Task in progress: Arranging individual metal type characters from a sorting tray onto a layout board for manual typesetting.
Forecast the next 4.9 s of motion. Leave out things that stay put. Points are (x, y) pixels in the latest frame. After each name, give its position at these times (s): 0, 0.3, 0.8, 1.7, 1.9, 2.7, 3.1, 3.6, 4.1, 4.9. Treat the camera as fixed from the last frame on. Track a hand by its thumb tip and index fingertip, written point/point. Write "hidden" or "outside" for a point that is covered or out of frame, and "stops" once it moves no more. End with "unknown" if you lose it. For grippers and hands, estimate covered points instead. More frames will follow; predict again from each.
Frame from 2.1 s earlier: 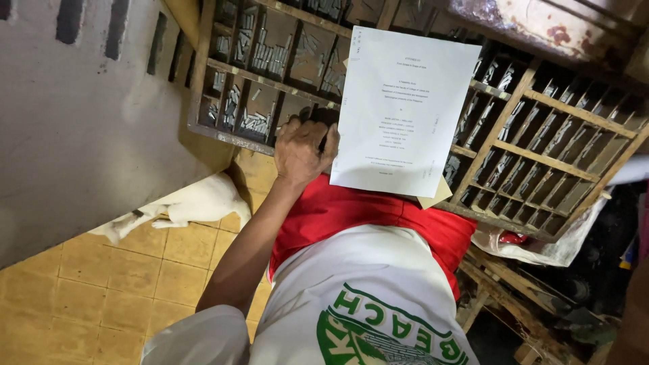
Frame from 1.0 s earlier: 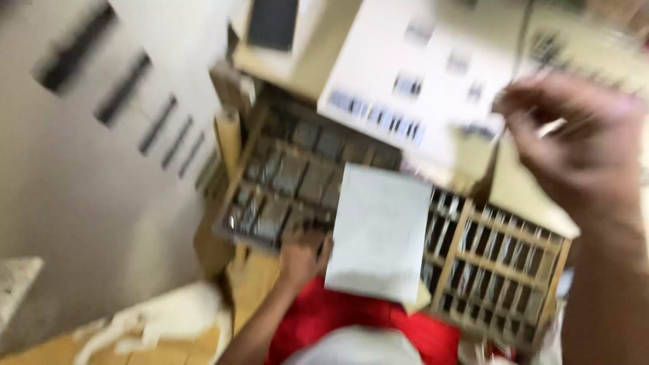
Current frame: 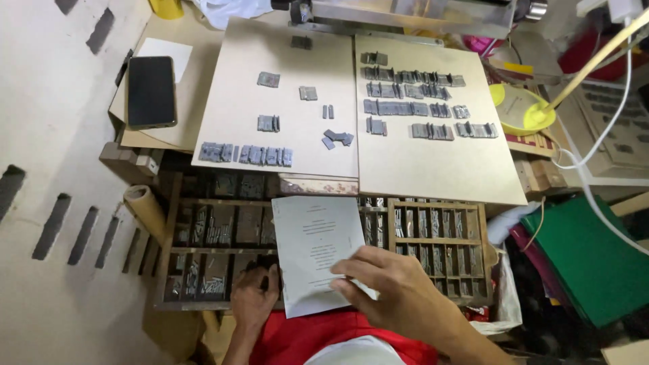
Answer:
left hand: (274, 270)/(268, 280) (283, 270)/(280, 271) (355, 150)/(369, 123) (397, 156)/(419, 135) (372, 129)/(390, 115) (369, 129)/(390, 119) (358, 112)/(372, 95) (359, 128)/(383, 104) (412, 120)/(434, 113) (351, 111)/(373, 98)
right hand: (337, 282)/(333, 270) (409, 271)/(406, 263) (418, 264)/(417, 258) (418, 264)/(415, 259) (417, 264)/(415, 259) (417, 264)/(415, 258) (434, 259)/(432, 252) (521, 218)/(515, 214) (531, 225)/(525, 220) (530, 209)/(531, 199)

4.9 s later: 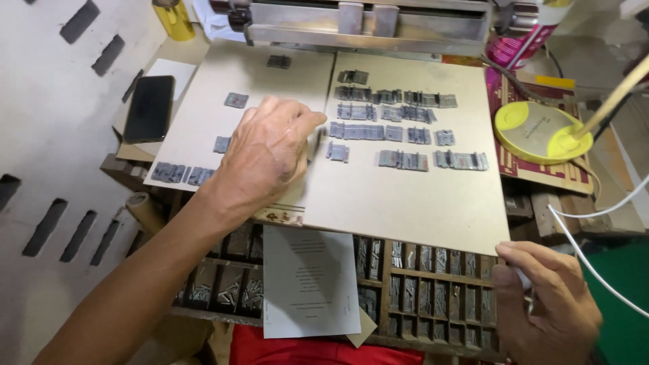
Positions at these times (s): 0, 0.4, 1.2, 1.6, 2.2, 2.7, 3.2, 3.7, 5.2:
left hand: (299, 135)/(322, 123) (304, 137)/(321, 129) (314, 137)/(321, 141) (313, 137)/(320, 142) (309, 146)/(326, 144) (307, 128)/(327, 127) (294, 125)/(322, 117) (301, 120)/(319, 119) (302, 127)/(317, 126)
right hand: (499, 263)/(502, 250) (485, 196)/(488, 175) (405, 145)/(398, 118) (400, 141)/(392, 121) (400, 146)/(391, 120) (423, 133)/(416, 112) (481, 116)/(480, 106) (486, 110)/(487, 98) (415, 83)/(395, 79)

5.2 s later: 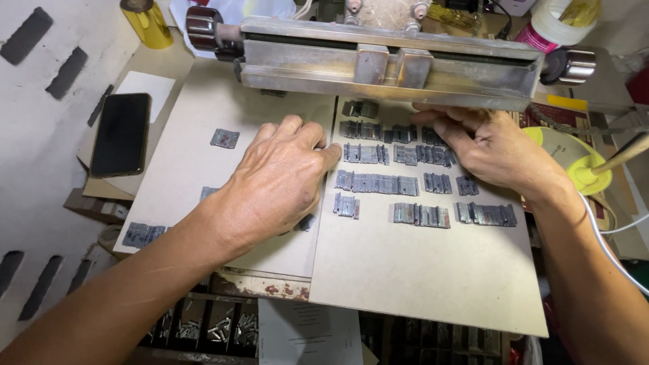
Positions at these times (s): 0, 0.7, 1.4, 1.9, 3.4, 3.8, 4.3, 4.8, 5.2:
dark metal type group with raised spacers: (434, 136) (434, 136) (434, 136) (434, 136) (455, 140) (454, 139) (453, 137) (458, 127) (453, 125)
left hand: (306, 169)/(323, 166) (287, 144)/(331, 132) (307, 128)/(336, 129) (307, 142)/(364, 113) (429, 135)/(424, 135) (430, 135)/(424, 137) (432, 134)/(428, 134) (435, 124)/(431, 130) (384, 135)/(411, 140)
right hand: (437, 122)/(413, 115) (488, 123)/(469, 120) (485, 125)/(466, 117) (499, 138)/(492, 118) (473, 150)/(468, 125) (471, 149)/(469, 114) (471, 147)/(471, 111) (475, 139)/(471, 112) (498, 146)/(496, 120)

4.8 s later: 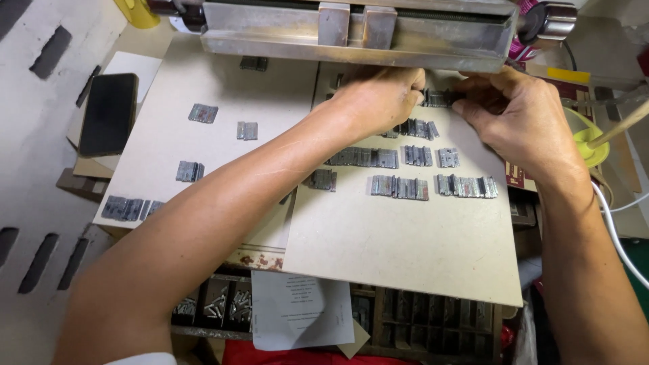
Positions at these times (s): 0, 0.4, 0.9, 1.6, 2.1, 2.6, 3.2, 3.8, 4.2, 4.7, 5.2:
left hand: (418, 95)/(415, 101) (363, 106)/(391, 110) (303, 175)/(302, 176) (282, 200)/(292, 199) (289, 200)/(295, 193) (288, 207)/(296, 201) (291, 214)/(299, 199) (300, 216)/(304, 187) (266, 226)/(302, 191) (258, 306)/(267, 291) (248, 293)/(249, 276)
right hand: (458, 109)/(454, 81) (480, 116)/(479, 88) (466, 178)/(463, 149) (338, 211)/(335, 175) (338, 188)/(327, 162) (340, 202)/(327, 172) (311, 197)/(301, 167) (335, 193)/(313, 171) (403, 242)/(385, 208) (523, 205)/(520, 160) (504, 203)/(504, 149)

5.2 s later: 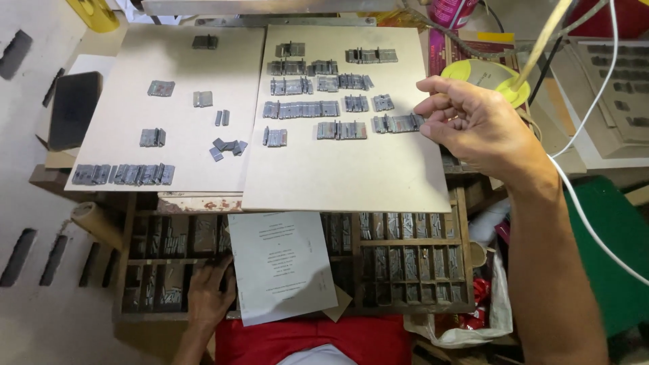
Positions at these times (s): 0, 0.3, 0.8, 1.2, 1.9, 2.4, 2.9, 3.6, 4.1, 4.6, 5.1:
right hand: (425, 130)/(420, 84) (418, 131)/(408, 99) (387, 135)/(377, 113) (387, 128)/(381, 102) (453, 196)/(454, 169) (414, 259)/(414, 244) (411, 261)/(412, 247) (415, 258)/(416, 246) (442, 169)/(445, 166) (372, 114)/(419, 85) (368, 117)/(411, 80)

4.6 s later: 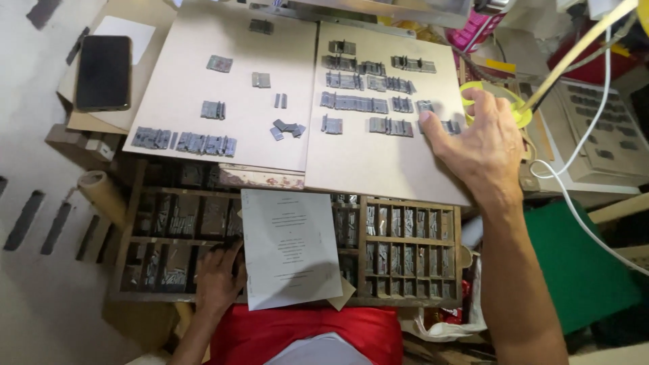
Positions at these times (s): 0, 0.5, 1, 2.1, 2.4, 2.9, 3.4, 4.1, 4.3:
gray metal type group: (444, 127) (444, 126) (446, 163) hidden hidden hidden (446, 163) stops
metal type group with reddish marks: (390, 127) (390, 127) (390, 127) (392, 163) (398, 165) (401, 166) (395, 168) stops
right hand: (425, 115)/(463, 96) (420, 118)/(457, 91) (429, 147)/(464, 117) (357, 154)/(397, 140) (364, 154)/(407, 139) (367, 155)/(418, 138) (422, 144)/(444, 132) (464, 130)/(478, 123) (465, 131)/(478, 126)

